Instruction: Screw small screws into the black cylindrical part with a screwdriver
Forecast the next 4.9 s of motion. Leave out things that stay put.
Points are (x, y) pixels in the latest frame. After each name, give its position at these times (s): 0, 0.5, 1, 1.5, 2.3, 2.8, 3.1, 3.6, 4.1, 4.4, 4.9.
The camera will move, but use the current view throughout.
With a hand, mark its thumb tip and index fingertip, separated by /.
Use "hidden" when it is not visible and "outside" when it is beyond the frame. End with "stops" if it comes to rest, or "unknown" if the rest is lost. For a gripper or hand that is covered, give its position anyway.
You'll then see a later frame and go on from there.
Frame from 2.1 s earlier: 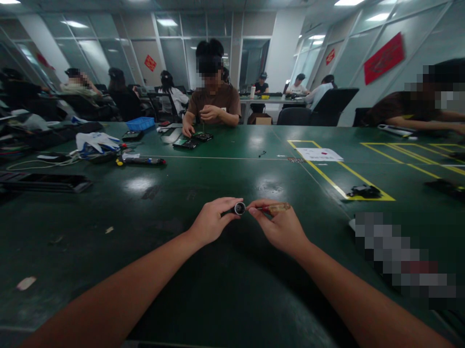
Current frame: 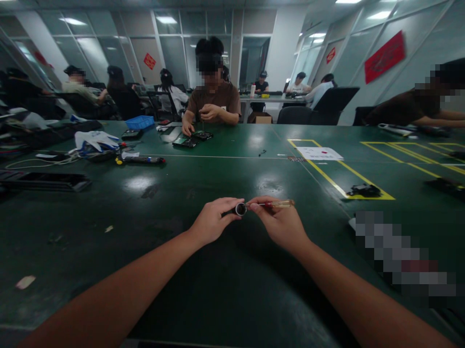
small screwdriver with amber handle: (275, 204) (275, 200) (274, 200) (274, 200) (275, 201) (276, 203) (275, 203) (275, 201) (274, 191) (261, 204) (254, 211)
right hand: (252, 204)/(248, 206) (252, 202)/(250, 203) (252, 201)/(250, 202) (252, 202)/(250, 202) (252, 203)/(250, 203) (252, 203)/(249, 204) (252, 204)/(248, 205) (251, 204)/(248, 205) (262, 196)/(254, 200) (247, 211)/(245, 214) (246, 212)/(254, 226)

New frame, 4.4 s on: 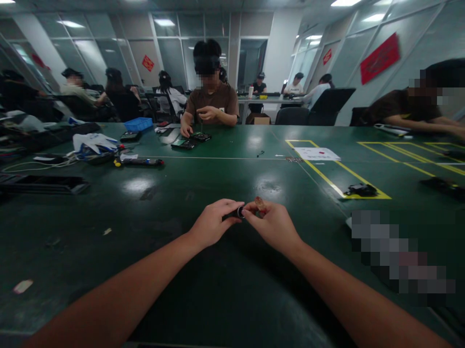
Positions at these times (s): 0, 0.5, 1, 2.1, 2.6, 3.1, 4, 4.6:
small screwdriver with amber handle: (259, 205) (252, 212) (247, 211) (250, 210) (251, 210) (250, 212) (285, 195) (268, 205)
right hand: (245, 212)/(244, 215) (245, 213)/(252, 227) (245, 218)/(246, 224) (244, 217)/(248, 226) (242, 217)/(243, 225) (242, 217)/(248, 225) (273, 189)/(260, 195) (252, 204)/(252, 206)

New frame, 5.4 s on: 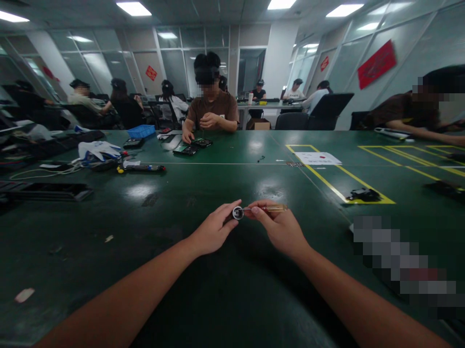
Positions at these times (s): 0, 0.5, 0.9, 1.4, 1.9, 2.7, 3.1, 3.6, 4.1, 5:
small screwdriver with amber handle: (267, 209) (265, 211) (261, 210) (268, 207) (268, 216) (259, 224) (266, 211) (265, 221) (265, 213) (267, 212)
left hand: (238, 222)/(243, 201) (237, 222)/(240, 207) (236, 221)/(241, 207) (237, 220)/(241, 207) (238, 223)/(240, 209) (238, 224)/(239, 211) (240, 226)/(240, 213) (238, 223)/(241, 209) (241, 227)/(247, 215) (238, 221)/(242, 207)
right hand: (252, 208)/(247, 210) (249, 211)/(245, 210) (249, 210)/(246, 212) (252, 207)/(248, 209) (250, 214)/(244, 213) (248, 221)/(240, 218) (250, 212)/(245, 215) (249, 218)/(241, 215) (249, 214)/(242, 218) (251, 213)/(244, 214)

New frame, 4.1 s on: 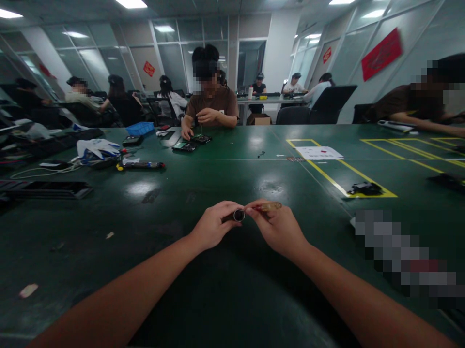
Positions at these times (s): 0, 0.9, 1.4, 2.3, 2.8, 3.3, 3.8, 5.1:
small screwdriver with amber handle: (264, 208) (266, 207) (264, 210) (266, 208) (265, 210) (262, 220) (265, 214) (266, 215)
left hand: (241, 222)/(247, 210) (237, 217)/(241, 203) stops

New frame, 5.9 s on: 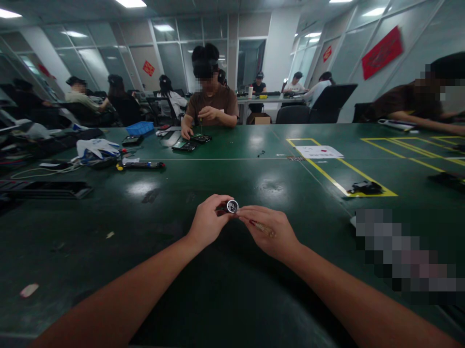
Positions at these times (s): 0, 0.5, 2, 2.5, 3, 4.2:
small screwdriver with amber handle: (259, 225) (260, 225) (259, 224) (260, 225) (264, 223) (266, 212)
right hand: (245, 221)/(232, 215) (246, 218)/(236, 214) (246, 218)/(237, 213) (245, 219)/(236, 217) (249, 217)/(239, 212) (246, 209)/(242, 209)

